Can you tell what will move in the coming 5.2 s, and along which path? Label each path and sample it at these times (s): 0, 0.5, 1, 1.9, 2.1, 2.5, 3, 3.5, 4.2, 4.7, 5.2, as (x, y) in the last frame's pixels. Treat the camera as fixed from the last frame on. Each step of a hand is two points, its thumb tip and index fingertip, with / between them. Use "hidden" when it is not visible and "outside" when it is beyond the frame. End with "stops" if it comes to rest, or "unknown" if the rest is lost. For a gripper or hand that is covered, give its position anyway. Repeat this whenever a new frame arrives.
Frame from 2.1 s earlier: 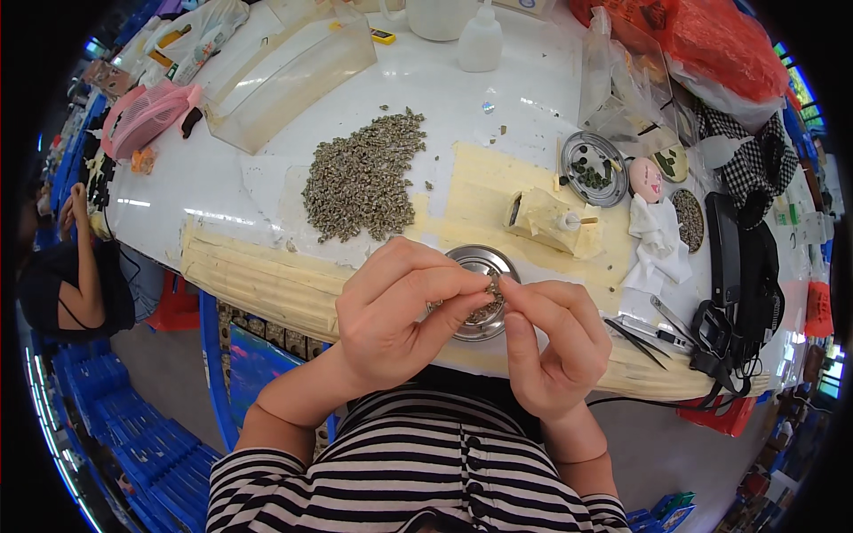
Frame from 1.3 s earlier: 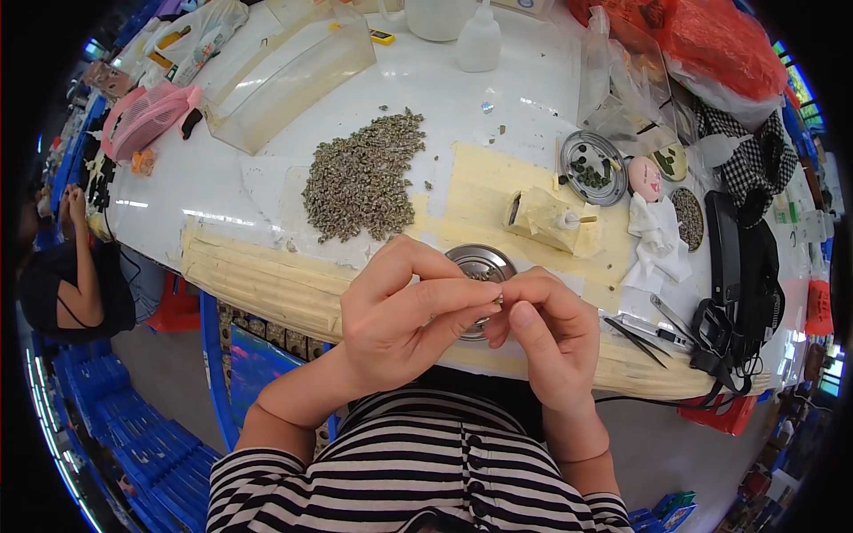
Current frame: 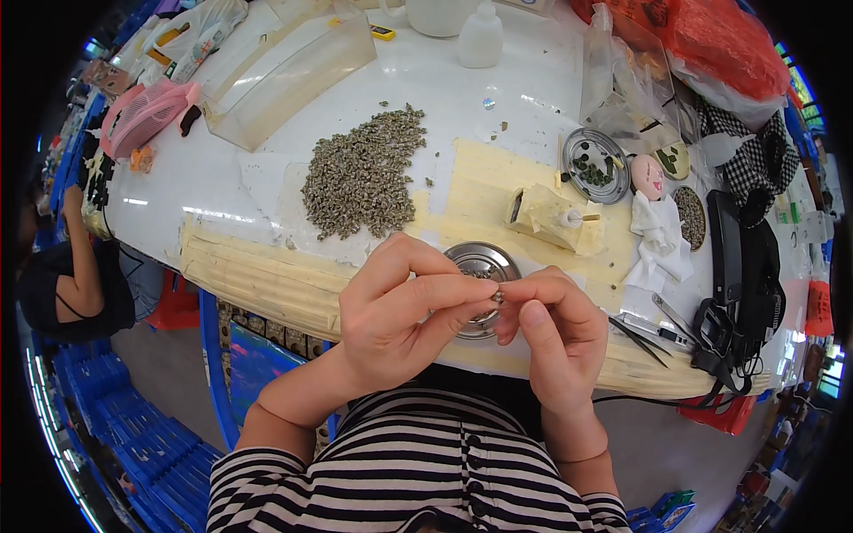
small metal bead: (497, 296) (496, 294) (495, 293) (480, 299) hidden hidden hidden hidden hidden hidden hidden
small metal bead: hidden hidden hidden hidden hidden hidden hidden (381, 206) (487, 278) stops
right hand: (521, 308)/(501, 291) (512, 313)/(501, 286) (510, 315)/(504, 283) (569, 300)/(551, 279) (568, 301)/(549, 279) (562, 299)/(543, 281) (558, 297)/(541, 279) (557, 299)/(539, 281) (495, 295)/(500, 271) (495, 293)/(505, 275) (502, 299)/(506, 273)

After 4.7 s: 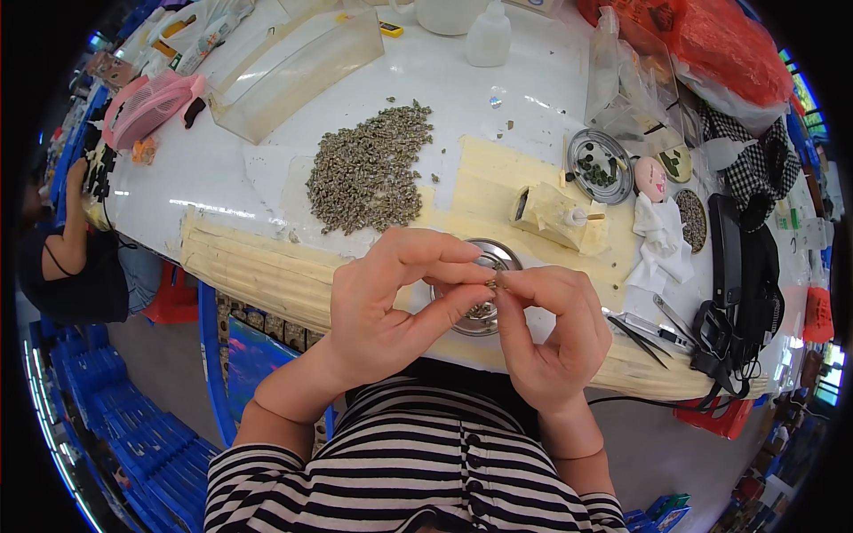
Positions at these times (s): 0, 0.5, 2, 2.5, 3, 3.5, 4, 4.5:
small metal bead: (494, 282) (496, 276) (513, 281) (511, 286) (517, 297) (511, 289) (513, 293) (519, 296)
left hand: (468, 295)/(461, 247) (476, 275)/(449, 199) (488, 292)/(495, 268) (489, 292)/(497, 274) (494, 306)/(506, 284) (486, 301)/(496, 279) (492, 296)/(496, 280) (499, 305)/(512, 282)
right hand: (499, 290)/(510, 272) (506, 296)/(512, 270) (513, 293)/(524, 272) (511, 298)/(516, 276) (515, 307)/(510, 293) (511, 307)/(521, 285) stops

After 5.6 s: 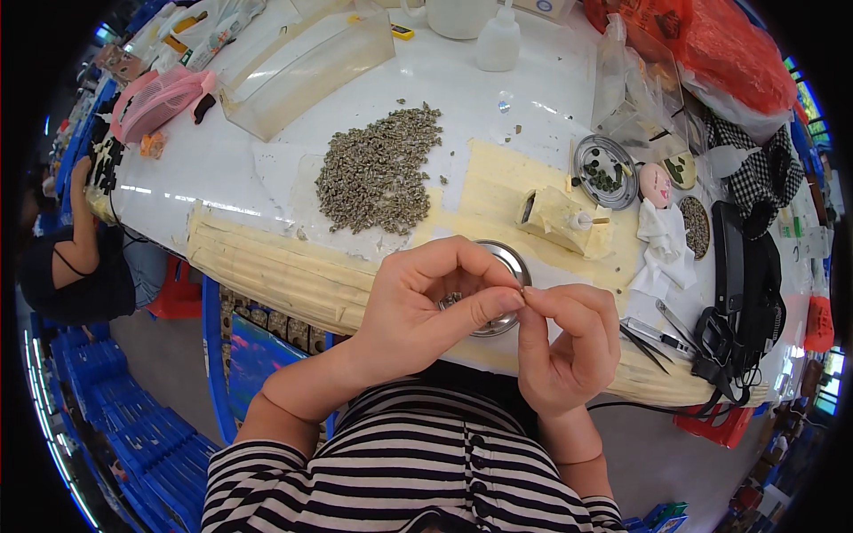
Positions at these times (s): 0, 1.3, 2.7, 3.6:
small metal bead: (522, 290) (508, 275) stops
thin glue applicator needle with wooden handle: (600, 221) (600, 221) (578, 278) (600, 224)
left hand: (504, 294)/(514, 282) (494, 282)/(499, 263) stops
right hand: (515, 299)/(529, 284) (607, 262)/(626, 239) (573, 272)/(584, 271) (610, 230)/(628, 217)

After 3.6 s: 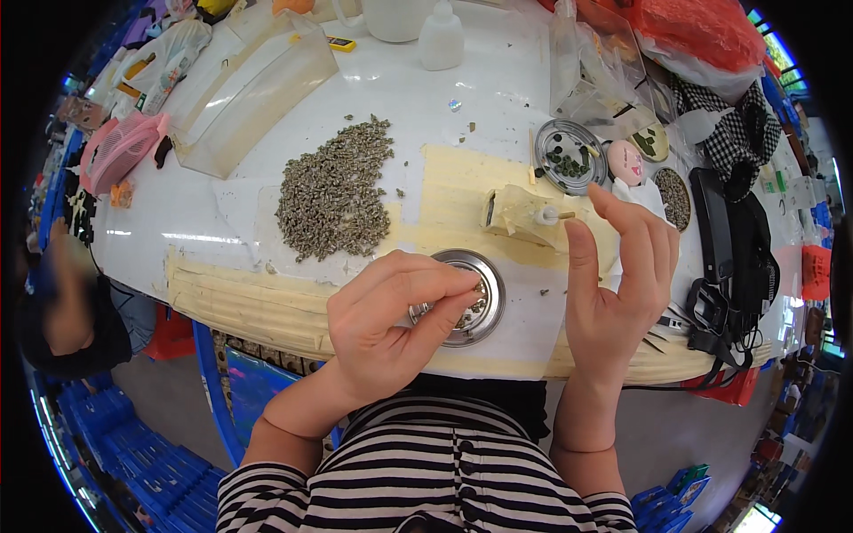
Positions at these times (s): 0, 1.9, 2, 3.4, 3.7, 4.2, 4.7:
left hand: (465, 295)/(467, 276) (474, 305)/(478, 287) (474, 304)/(478, 287) (472, 298)/(466, 280) (474, 299)/(471, 286) (468, 298)/(465, 279) (475, 304)/(479, 289)
right hand: (577, 221)/(595, 205) (492, 296)/(486, 295) (492, 296)/(488, 294) (483, 301)/(494, 273) (482, 312)/(487, 278) (480, 317)/(481, 282) (487, 310)/(495, 290)

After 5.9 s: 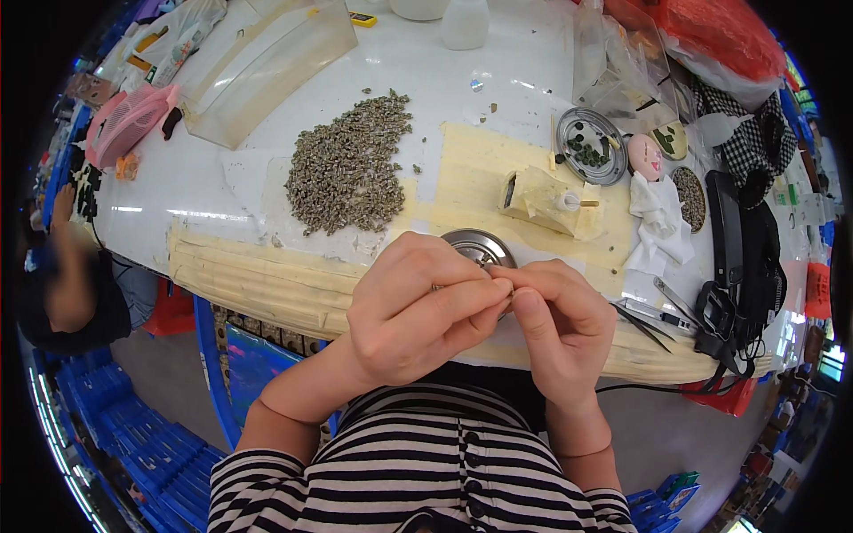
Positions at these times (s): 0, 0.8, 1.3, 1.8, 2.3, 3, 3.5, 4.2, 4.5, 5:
right hand: (499, 299)/(501, 271) (498, 302)/(500, 273) (499, 293)/(511, 267) (498, 302)/(512, 280) (493, 303)/(503, 271) (492, 302)/(504, 268) (500, 301)/(514, 268) (497, 303)/(505, 275) (499, 310)/(509, 285) (504, 295)/(522, 271)

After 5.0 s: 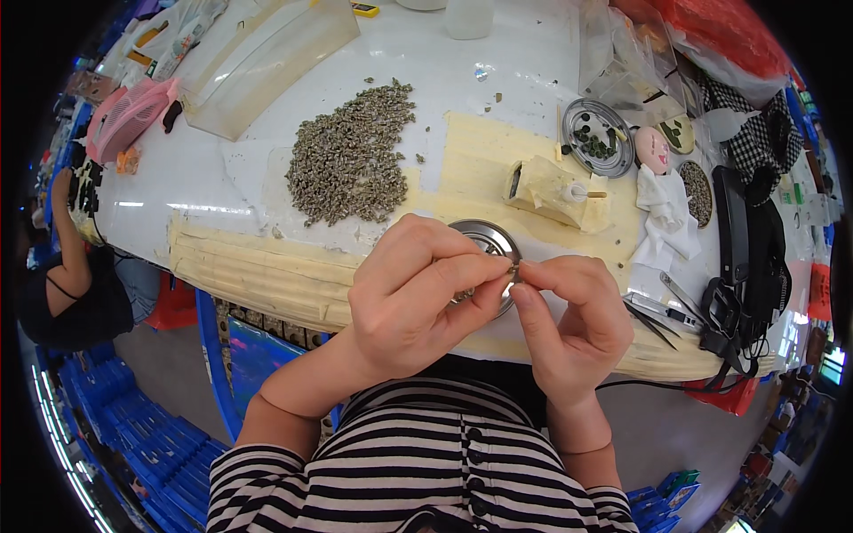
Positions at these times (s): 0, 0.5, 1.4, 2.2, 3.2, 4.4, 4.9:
left hand: (491, 277)/(498, 262) (493, 282)/(500, 266) (492, 283)/(502, 267) (489, 272)/(494, 258) (484, 275)/(486, 258) (489, 284)/(499, 266) (442, 274)/(454, 260)
right hand: (509, 288)/(527, 263) (502, 293)/(518, 269) (500, 293)/(509, 258) (506, 292)/(518, 261) (492, 289)/(511, 256) (506, 292)/(512, 259) (530, 279)/(536, 249)

